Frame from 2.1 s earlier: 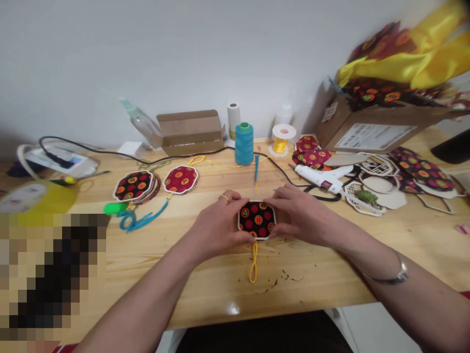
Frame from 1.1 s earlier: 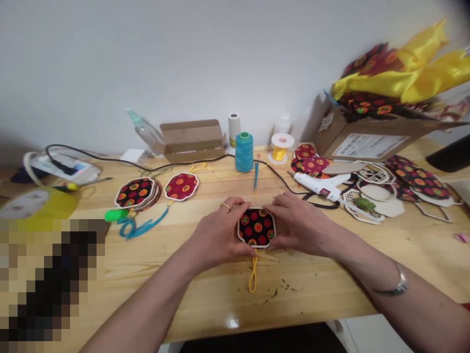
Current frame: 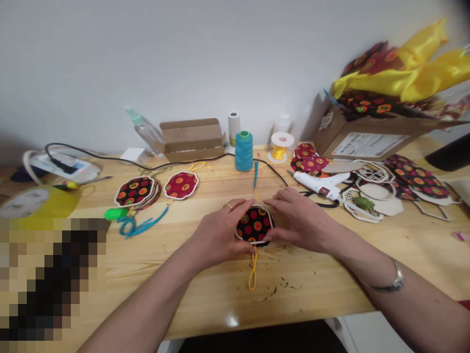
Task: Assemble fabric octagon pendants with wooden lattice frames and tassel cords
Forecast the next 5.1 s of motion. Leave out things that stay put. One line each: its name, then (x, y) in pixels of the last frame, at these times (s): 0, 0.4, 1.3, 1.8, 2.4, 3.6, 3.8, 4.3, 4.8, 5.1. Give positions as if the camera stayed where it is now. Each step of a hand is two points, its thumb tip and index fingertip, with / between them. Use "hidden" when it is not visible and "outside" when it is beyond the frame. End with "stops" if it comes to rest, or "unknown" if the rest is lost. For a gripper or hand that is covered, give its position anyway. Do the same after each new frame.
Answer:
wooden octagon outline frame: (254, 223) (236, 209) (212, 207) stops
left hand: (251, 247)/(256, 201) (238, 226)/(234, 187) (251, 222)/(251, 200) (250, 224)/(250, 200) (249, 224)/(251, 210) (250, 226)/(252, 214) (249, 225)/(252, 214) (249, 224)/(252, 216) (249, 225)/(250, 221) (250, 224)/(249, 221)
right hand: (266, 234)/(264, 211) (275, 203)/(269, 196) (262, 208)/(260, 208) (268, 210)/(257, 202) (260, 212)/(258, 215) (258, 212)/(255, 217) (258, 213)/(255, 217) stops

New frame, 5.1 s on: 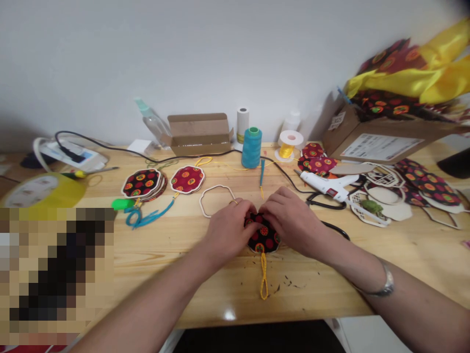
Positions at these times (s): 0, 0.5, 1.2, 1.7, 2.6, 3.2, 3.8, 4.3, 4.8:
teal tassel cord: (262, 173) (262, 174) (255, 180) stops
white hot glue gun: (326, 184) (326, 184) (326, 184) (326, 184) (326, 184) (327, 186) (337, 178) (320, 188) (308, 195)
right hand: (266, 212)/(263, 217) (270, 184)/(269, 189) (262, 190)/(266, 198) (261, 200)/(261, 207) (368, 203)/(366, 210) (340, 185)/(318, 177) (347, 188)/(328, 180) (308, 191)/(317, 194) (301, 217)/(317, 214)

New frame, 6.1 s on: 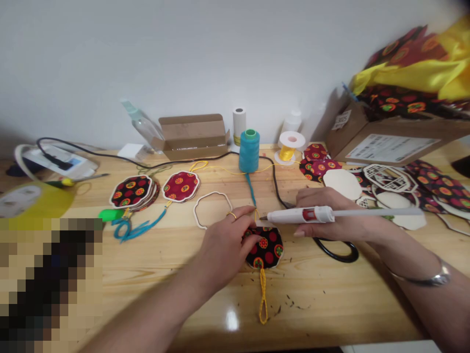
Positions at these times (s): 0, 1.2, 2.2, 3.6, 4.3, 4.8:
right hand: (292, 234)/(314, 228) (291, 240)/(308, 231) (289, 244)/(307, 234) (292, 239)/(312, 232) stops

